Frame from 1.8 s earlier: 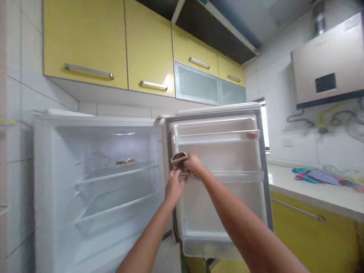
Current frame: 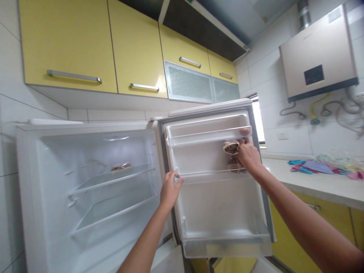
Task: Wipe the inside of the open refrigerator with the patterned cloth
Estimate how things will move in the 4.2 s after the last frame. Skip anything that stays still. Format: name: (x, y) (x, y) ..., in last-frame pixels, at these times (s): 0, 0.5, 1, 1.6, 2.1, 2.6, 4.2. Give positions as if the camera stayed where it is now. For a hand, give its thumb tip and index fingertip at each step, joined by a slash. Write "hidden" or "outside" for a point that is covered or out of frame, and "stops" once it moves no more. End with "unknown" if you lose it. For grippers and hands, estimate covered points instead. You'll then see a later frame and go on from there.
brown patterned cloth: (233, 154) (219, 154) (174, 160) (193, 171) (230, 156) (217, 165) (167, 146)
left hand: (182, 178)/(180, 179) (182, 179)/(180, 178) (182, 178)/(180, 175) (181, 178)/(180, 178) (181, 179)/(180, 179) (181, 179)/(180, 177) (169, 141)/(161, 139)
right hand: (242, 148)/(240, 145) (222, 151)/(225, 147) (181, 160)/(180, 153) (198, 170)/(195, 171) (229, 153)/(229, 158) (222, 166)/(220, 166) (250, 128)/(244, 128)

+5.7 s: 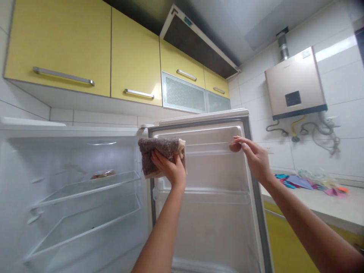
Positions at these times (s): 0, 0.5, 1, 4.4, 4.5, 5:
brown patterned cloth: (162, 155) (177, 158) (238, 157) (150, 141) (159, 133) (192, 142)
left hand: (175, 151)/(155, 148) (174, 147)/(181, 153) (230, 147)/(235, 150) (150, 138)/(147, 135) (157, 135)/(156, 128) (190, 145)/(195, 142)

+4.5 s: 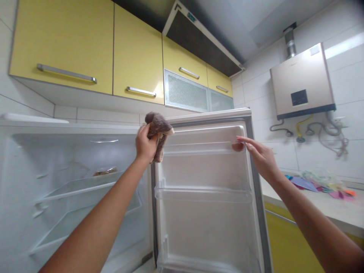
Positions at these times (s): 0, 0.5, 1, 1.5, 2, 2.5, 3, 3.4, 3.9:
brown patterned cloth: (160, 132) (193, 141) (220, 141) (206, 143) (206, 143) (205, 144) (205, 145) (209, 144) (177, 145)
left hand: (158, 134)/(157, 127) (192, 144)/(196, 142) (227, 140)/(227, 138) (209, 145)/(208, 141) unknown

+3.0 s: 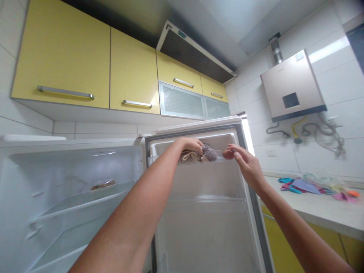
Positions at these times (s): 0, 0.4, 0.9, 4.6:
brown patterned cloth: (199, 154) (203, 153) (172, 155) (130, 272)
left hand: (202, 156)/(206, 156) (202, 159)/(207, 156) (168, 160)/(173, 156) outside/(137, 261)
right hand: (235, 153)/(228, 149) (235, 153)/(228, 149) (235, 154)/(228, 149) (129, 271)/(129, 261)

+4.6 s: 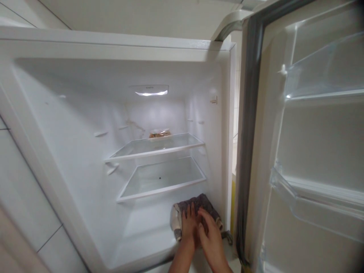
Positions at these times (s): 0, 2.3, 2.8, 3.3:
brown patterned cloth: (195, 215) (191, 207) (186, 185) (186, 195)
right hand: (201, 225)/(197, 213) (178, 206)/(184, 198) (177, 190)/(181, 184) (175, 197)/(179, 191)

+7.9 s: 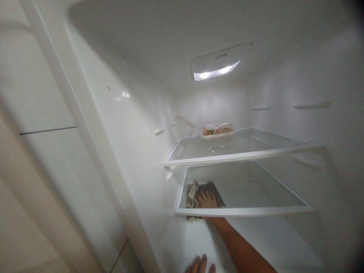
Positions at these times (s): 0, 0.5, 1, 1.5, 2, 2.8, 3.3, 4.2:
brown patterned cloth: (204, 199) (250, 197) (204, 211) (221, 229) (274, 235) (250, 233) (280, 251) (210, 258)
right hand: (197, 204)/(196, 196) (242, 201)/(242, 192) (193, 219)/(195, 207) (211, 234)/(210, 219) (265, 236)/(262, 221) (236, 238)/(235, 220) (266, 258)/(259, 236) (193, 272)/(185, 252)

